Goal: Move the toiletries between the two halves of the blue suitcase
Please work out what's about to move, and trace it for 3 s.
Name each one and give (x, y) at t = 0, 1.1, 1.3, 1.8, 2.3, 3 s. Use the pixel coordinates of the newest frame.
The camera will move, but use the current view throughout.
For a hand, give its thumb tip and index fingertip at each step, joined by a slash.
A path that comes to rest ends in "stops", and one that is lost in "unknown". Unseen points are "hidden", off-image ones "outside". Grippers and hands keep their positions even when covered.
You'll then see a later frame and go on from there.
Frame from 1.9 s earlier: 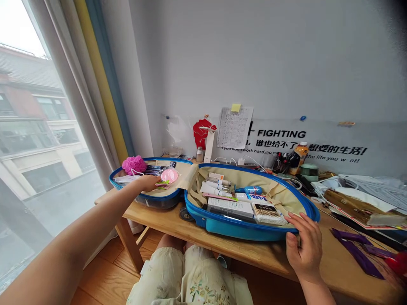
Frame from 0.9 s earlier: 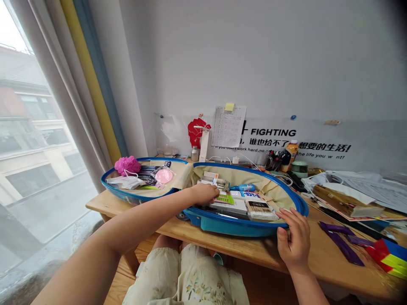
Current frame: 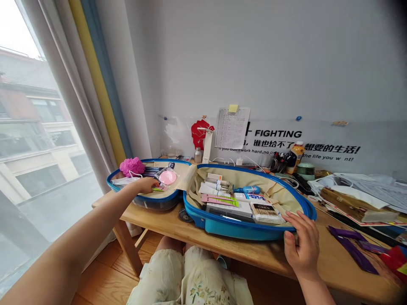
slim green and pink packet: (156, 188) (224, 197) (225, 200) (220, 198) stops
left hand: (152, 192)/(157, 189) (217, 196)/(220, 193) (218, 199)/(219, 195) (217, 189)/(219, 186) (168, 175)/(165, 174) (171, 171)/(170, 174)

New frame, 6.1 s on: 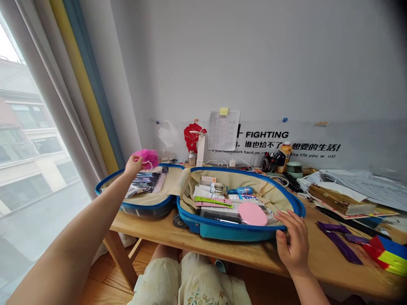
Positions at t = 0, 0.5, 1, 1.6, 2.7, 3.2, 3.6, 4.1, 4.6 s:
pink mesh bath pouf: (148, 158) (240, 170) (260, 189) (253, 189) stops
white soft packet: (132, 191) (132, 191) (132, 191) (132, 191) (127, 179) (190, 158) (222, 181) (227, 190) (227, 190)
left hand: (149, 155)/(148, 155) (230, 164)/(229, 165) (249, 194)/(255, 189) (217, 169)/(220, 168) (139, 178)/(134, 176) (187, 157)/(189, 156) (224, 185)/(231, 176) (227, 212)/(243, 207) (243, 219)/(254, 218)

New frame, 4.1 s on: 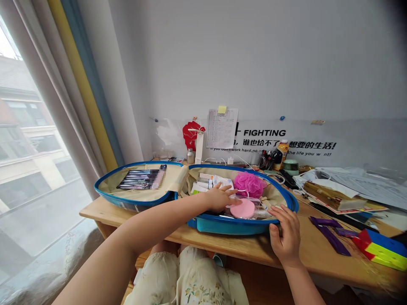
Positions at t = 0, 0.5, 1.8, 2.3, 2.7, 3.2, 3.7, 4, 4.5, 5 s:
blue suitcase: (198, 199) (198, 199) (198, 199) (198, 199) (198, 199) (198, 199) (198, 199) (197, 199) (198, 200) (221, 203)
round pink puff in clear wrapper: (242, 208) (252, 211) stops
toothbrush multipack: (142, 179) (142, 179) hidden (143, 165) (200, 173) (206, 190) stops
left hand: (224, 208)/(240, 203) (240, 214)/(250, 213) unknown
right hand: (271, 223)/(267, 211) (272, 223)/(267, 211) (271, 223)/(267, 211) (271, 223)/(266, 211) (271, 223)/(267, 211) (272, 223)/(267, 211) (272, 222)/(267, 211) (260, 226)/(262, 213) (259, 224)/(265, 221) (314, 227)/(314, 224)

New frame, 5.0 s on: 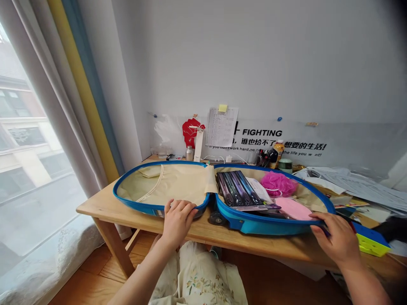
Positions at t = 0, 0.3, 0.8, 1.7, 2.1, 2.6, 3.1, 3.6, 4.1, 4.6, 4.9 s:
white soft packet: (258, 188) (258, 188) (258, 188) (258, 188) (258, 188) (258, 188) (258, 188) (258, 188) (266, 191) (265, 189) (258, 168)
toothbrush multipack: (240, 191) (240, 191) (240, 191) (202, 172) (188, 165) (163, 177) stops
left hand: (193, 207)/(196, 208) (203, 213)/(209, 208) (171, 214)/(176, 201) (146, 206)/(148, 193) stops
right hand: (309, 221)/(308, 218) (292, 194)/(290, 193) (262, 191)/(264, 189) unknown

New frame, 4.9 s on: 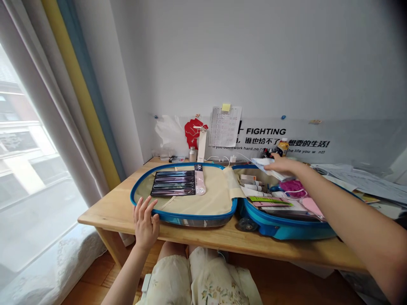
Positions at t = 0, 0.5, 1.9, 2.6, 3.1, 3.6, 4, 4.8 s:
pink mesh bath pouf: (294, 187) (294, 187) (294, 187) (294, 187) (294, 187) (294, 187) (294, 187) (247, 160)
round pink puff in clear wrapper: (312, 207) (312, 207) hidden (314, 190) (179, 178) (159, 183) (160, 182) (164, 182)
white soft packet: (270, 168) (163, 189) (162, 198) stops
right hand: (262, 166)/(268, 156) (163, 198)/(161, 180) unknown

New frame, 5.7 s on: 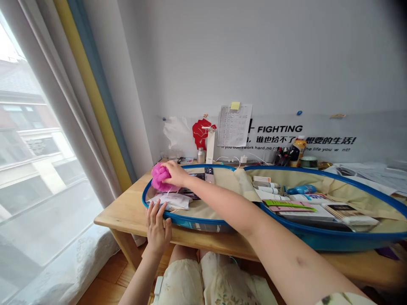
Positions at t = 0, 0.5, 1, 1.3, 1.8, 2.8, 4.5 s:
pink mesh bath pouf: (163, 177) (156, 185) stops
slim green and pink packet: (286, 203) (286, 203) (286, 203) (286, 203) (282, 203) (212, 189) (196, 196)
left hand: (167, 217)/(164, 202) (174, 222)/(174, 208) stops
right hand: (163, 182)/(161, 167) (167, 185)/(158, 169) (260, 169)/(267, 172) (287, 207)/(281, 200) (286, 206)/(284, 202) (210, 183)/(213, 184) (299, 218)/(295, 210)

